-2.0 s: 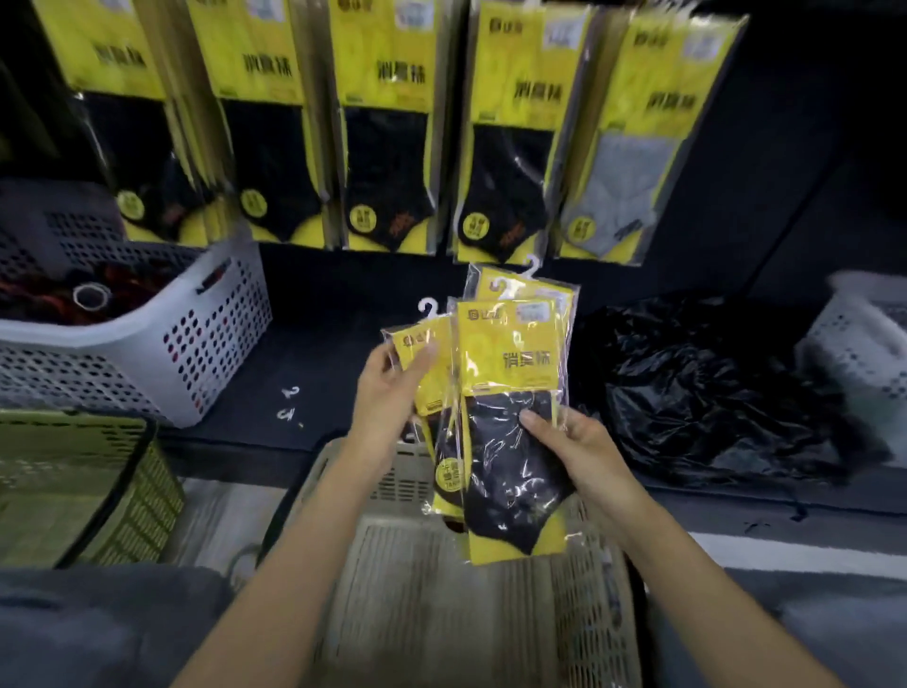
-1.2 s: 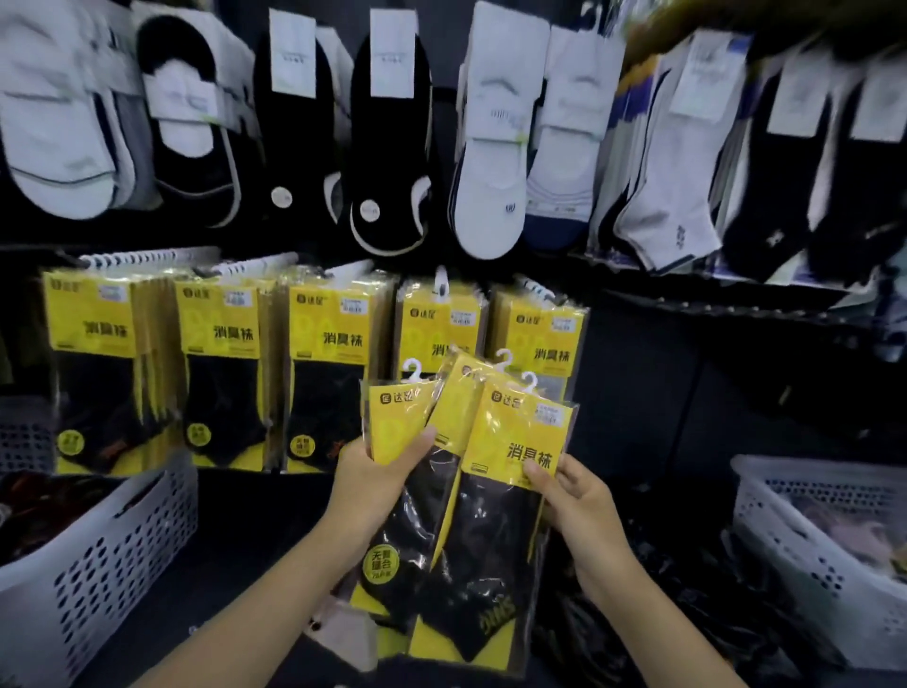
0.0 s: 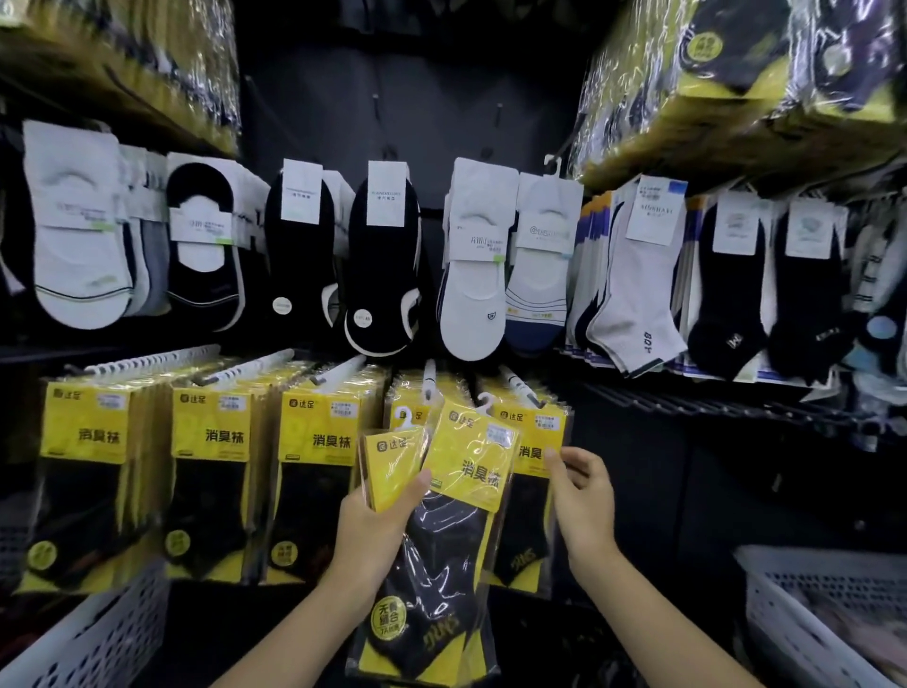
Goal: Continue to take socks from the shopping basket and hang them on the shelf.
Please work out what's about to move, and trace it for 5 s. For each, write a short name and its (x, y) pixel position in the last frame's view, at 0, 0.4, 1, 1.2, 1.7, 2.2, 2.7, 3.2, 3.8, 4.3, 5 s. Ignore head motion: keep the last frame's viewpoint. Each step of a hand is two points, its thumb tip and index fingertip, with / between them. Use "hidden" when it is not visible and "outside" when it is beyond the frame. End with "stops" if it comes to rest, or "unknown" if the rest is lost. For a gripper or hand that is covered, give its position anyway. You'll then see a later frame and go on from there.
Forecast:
yellow pack of black socks: (529, 499) (523, 422) hidden hidden hidden hidden hidden hidden hidden hidden hidden
yellow pack of black socks: (448, 539) (517, 558) (541, 515) (529, 496) (541, 420) hidden hidden hidden hidden hidden hidden
yellow pack of black socks: (393, 546) (430, 559) (405, 537) (416, 536) (507, 552) (556, 520) (529, 498) stops
left hand: (424, 472)/(418, 472) (424, 467)/(434, 475) (393, 442)/(387, 483) (406, 441)/(400, 472) (508, 456)/(510, 454) (529, 456)/(505, 433) (515, 447)/(476, 419) (512, 416)/(480, 391) (524, 448)/(478, 418) (520, 467)/(480, 431) (410, 436)/(385, 410)
right hand: (545, 448)/(554, 449) (549, 450)/(541, 460) (548, 421)/(544, 423) (554, 435)/(567, 441) (534, 438)/(527, 437) (560, 417)/(559, 414) (554, 421)/(569, 419) (547, 409)/(545, 391) (540, 444)/(539, 422) (542, 461)/(545, 436) (443, 427)/(470, 412)

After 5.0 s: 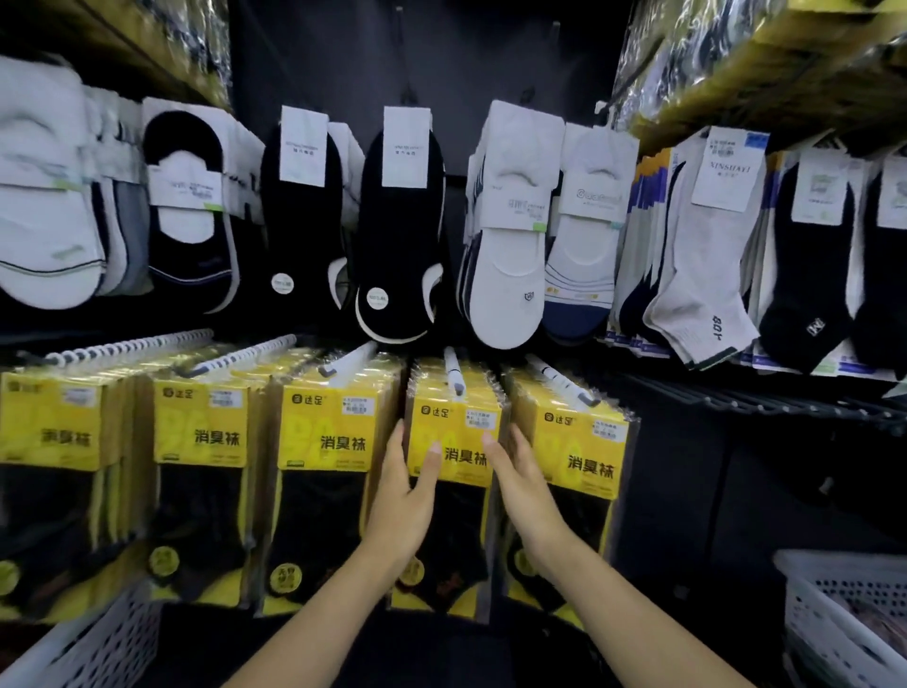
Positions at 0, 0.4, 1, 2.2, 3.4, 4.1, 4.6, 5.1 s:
left hand: (441, 442)/(406, 409) (443, 432)/(406, 386) (443, 452)/(407, 405) (301, 408)/(289, 377) (172, 434)/(150, 398) (180, 405)/(181, 381) (167, 403)/(137, 358) (19, 420)/outside
right hand: (479, 431)/(505, 411) (467, 416)/(487, 385) (467, 438)/(491, 400) (346, 416)/(384, 390) (225, 439)/(280, 401) (211, 407)/(273, 386) (198, 395)/(276, 361) (129, 415)/(169, 396)

